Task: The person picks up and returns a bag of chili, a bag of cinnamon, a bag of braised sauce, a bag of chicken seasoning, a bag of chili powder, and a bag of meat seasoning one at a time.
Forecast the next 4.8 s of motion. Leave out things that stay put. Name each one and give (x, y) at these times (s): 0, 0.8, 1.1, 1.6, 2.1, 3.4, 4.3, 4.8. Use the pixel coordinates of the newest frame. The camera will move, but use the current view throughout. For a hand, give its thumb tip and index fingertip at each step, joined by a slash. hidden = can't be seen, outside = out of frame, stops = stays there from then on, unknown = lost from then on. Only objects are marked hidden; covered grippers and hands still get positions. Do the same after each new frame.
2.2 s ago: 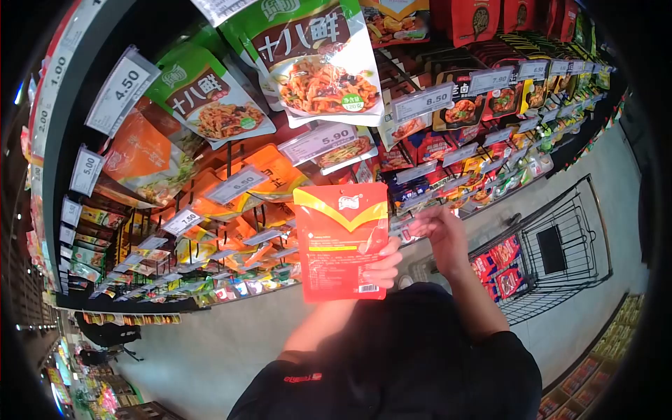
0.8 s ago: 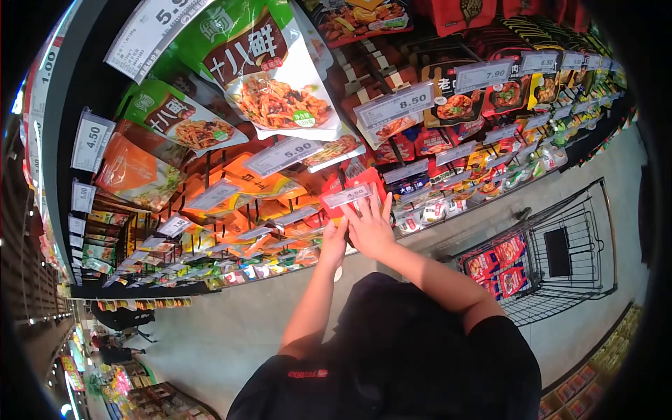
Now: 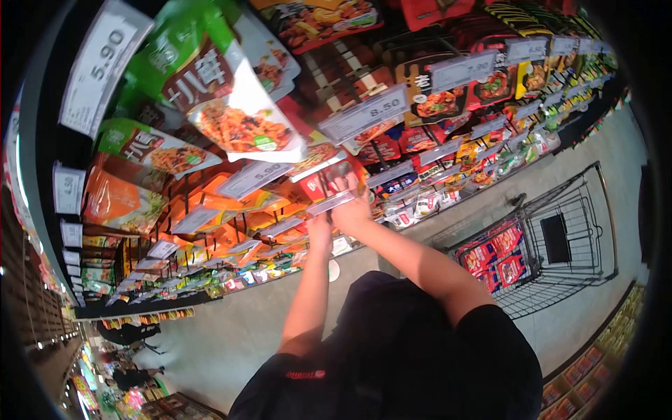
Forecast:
red and blue chicken seasoning bag: (486, 281) (486, 281) (486, 281) (484, 255) (481, 252) (342, 273) (376, 246) (388, 215)
left hand: (322, 205)/(327, 201) (374, 251)/(377, 253) (408, 262)/(408, 261) (412, 294)/(412, 292) (406, 284)/(406, 282) (346, 250)/(357, 242) (375, 261)/(369, 244) (391, 229)/(391, 212)
right hand: (337, 209)/(324, 187) (411, 260)/(410, 258) (478, 265)/(476, 266) (477, 264)/(479, 268) (475, 257)/(475, 258) (376, 288)/(373, 279) (407, 253)/(406, 235) (402, 242)/(406, 210)

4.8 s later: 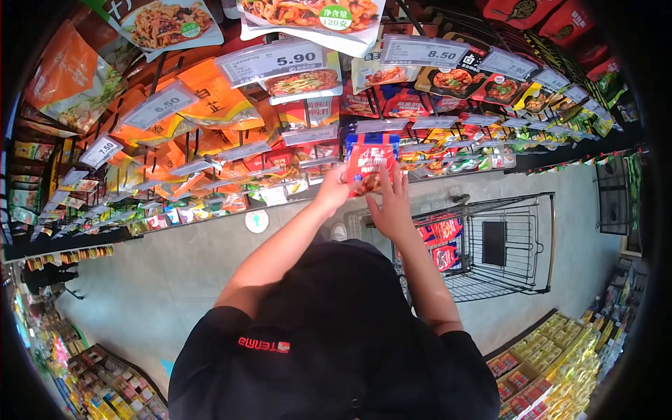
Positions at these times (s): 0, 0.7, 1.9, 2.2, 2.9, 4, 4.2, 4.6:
red and blue chicken seasoning bag: (371, 165) (364, 130) hidden hidden hidden hidden hidden hidden
red and blue chicken seasoning bag: hidden hidden (428, 239) (428, 239) (422, 235) (488, 207) (484, 195) (475, 177)
left hand: (361, 183)/(364, 165) (358, 155)/(359, 139) (329, 203)/(331, 206) (346, 208)/(348, 212) (361, 236)/(359, 237) (439, 200)/(438, 201) (476, 201)/(481, 187) (468, 188)/(473, 169)
right hand: (372, 198)/(385, 166) (360, 153)/(362, 116) (369, 253)/(375, 246) (369, 271)/(371, 266) (416, 244)/(415, 248) (485, 241)/(484, 237) (484, 238)/(483, 234) (480, 227)/(480, 219)

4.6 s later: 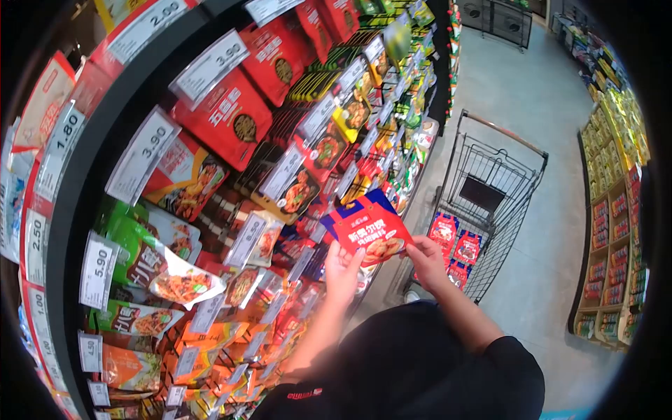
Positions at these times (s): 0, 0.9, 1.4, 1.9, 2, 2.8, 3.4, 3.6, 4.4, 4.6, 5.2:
red and blue chicken seasoning bag: (368, 229) (363, 271) (334, 277) (314, 275) (309, 275) (298, 276) hidden hidden hidden hidden hidden
red and blue chicken seasoning bag: (443, 230) (443, 230) (443, 230) (443, 230) (443, 230) (443, 230) (443, 230) (443, 230) (443, 230) (443, 230) (451, 217)
left hand: (362, 249)/(353, 235) (347, 263)/(349, 265) (330, 285)/(329, 276) (310, 288)/(307, 278) (303, 286)/(298, 278) (300, 284)/(298, 277) (322, 309)/(324, 305) (338, 317)/(341, 316) (413, 274)/(408, 268) (423, 254)/(417, 253) (433, 237)/(431, 240)
right hand: (409, 247)/(403, 242) (392, 246)/(374, 245) (347, 276)/(347, 252) (328, 301)/(305, 281) (324, 299)/(300, 280) (306, 287)/(280, 268) (365, 301)/(357, 287) (397, 316)/(396, 309) (461, 267)/(462, 267) (458, 256)/(460, 256) (456, 225)/(457, 228)

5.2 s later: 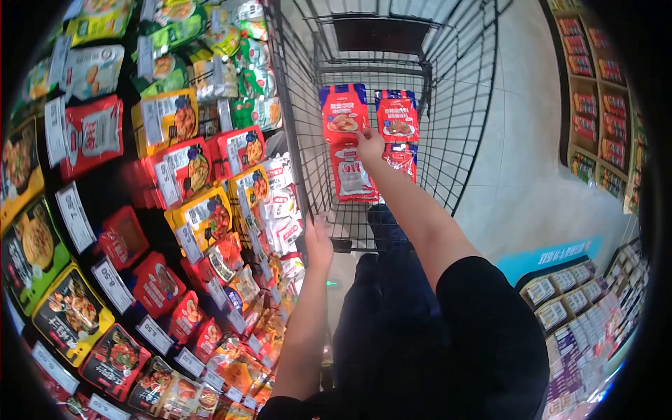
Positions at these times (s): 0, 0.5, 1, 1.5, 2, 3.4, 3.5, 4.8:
red and blue chicken seasoning bag: (344, 113) (417, 99) (382, 290) (164, 374) (167, 295) (182, 273) (181, 273) hidden
red and blue chicken seasoning bag: hidden (337, 63) (337, 63) (337, 63) (337, 63) (337, 63) (337, 63) (337, 47)
left hand: (317, 218)/(319, 211) (327, 188)/(318, 166) (324, 372)/(349, 340) (172, 414)/outside (180, 332)/(171, 321) (203, 302)/(200, 295) (203, 302)/(199, 293) (318, 260)/(316, 254)
right hand: (356, 133)/(361, 134) (446, 146)/(448, 143) (439, 363)/(449, 360) outside/(201, 406) (139, 332)/(138, 318) (196, 308)/(187, 296) (187, 298)/(178, 289) (355, 60)/(369, 58)

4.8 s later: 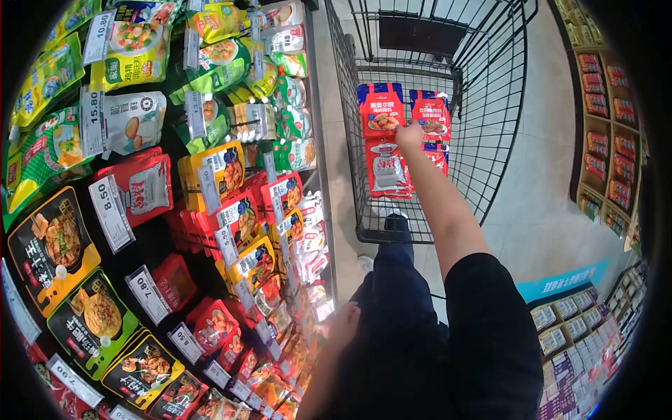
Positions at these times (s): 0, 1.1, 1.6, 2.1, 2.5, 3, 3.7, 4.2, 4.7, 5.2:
red and blue chicken seasoning bag: (381, 111) (258, 366) (259, 364) (248, 415) (263, 354) (244, 353) (228, 352) (227, 346) (228, 335) hidden
left hand: (357, 310)/(355, 304) (261, 394)/(256, 382) (243, 374)/(257, 370) outside (266, 356)/(266, 352) (268, 361)/(250, 351) (249, 363)/(234, 357) (249, 356)/(236, 349) (243, 346)/(240, 339) (300, 336)/(301, 326)
right hand: (397, 125)/(409, 121) (313, 376)/(306, 371) outside (319, 410)/(308, 402) (303, 392)/(279, 367) (278, 379)/(244, 375) (255, 370)/(229, 368) (253, 366)/(226, 367) (242, 358)/(220, 358) (310, 338)/(297, 325)

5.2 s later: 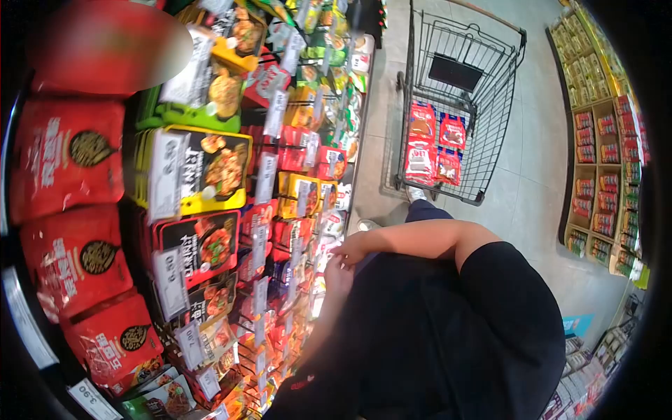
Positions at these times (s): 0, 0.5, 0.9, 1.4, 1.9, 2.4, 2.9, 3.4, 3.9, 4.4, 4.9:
red and blue mala 1+2 chili powder bag: (448, 167) (448, 167) (448, 167) (449, 167) (450, 164) (445, 167) (446, 168) (454, 165) (457, 132) (414, 139) (346, 179)
left hand: (338, 255)/(340, 247) (409, 160)/(410, 160) (409, 124)/(405, 129) (409, 122)/(406, 124) (410, 123)/(406, 127) (409, 126)/(404, 130) (409, 125)/(405, 129) (410, 126)/(404, 130) (428, 127)/(426, 122) (413, 165)/(411, 158) (362, 178)/(378, 167)
right hand: (344, 264)/(331, 254) (420, 164)/(417, 161) (449, 151)/(450, 153) (424, 145)/(431, 146) (437, 147)/(441, 148) (449, 161)/(454, 158) (447, 166)/(462, 164) (456, 160)/(458, 160) (475, 119)/(471, 115) (431, 151)/(423, 147) (400, 227)/(378, 208)

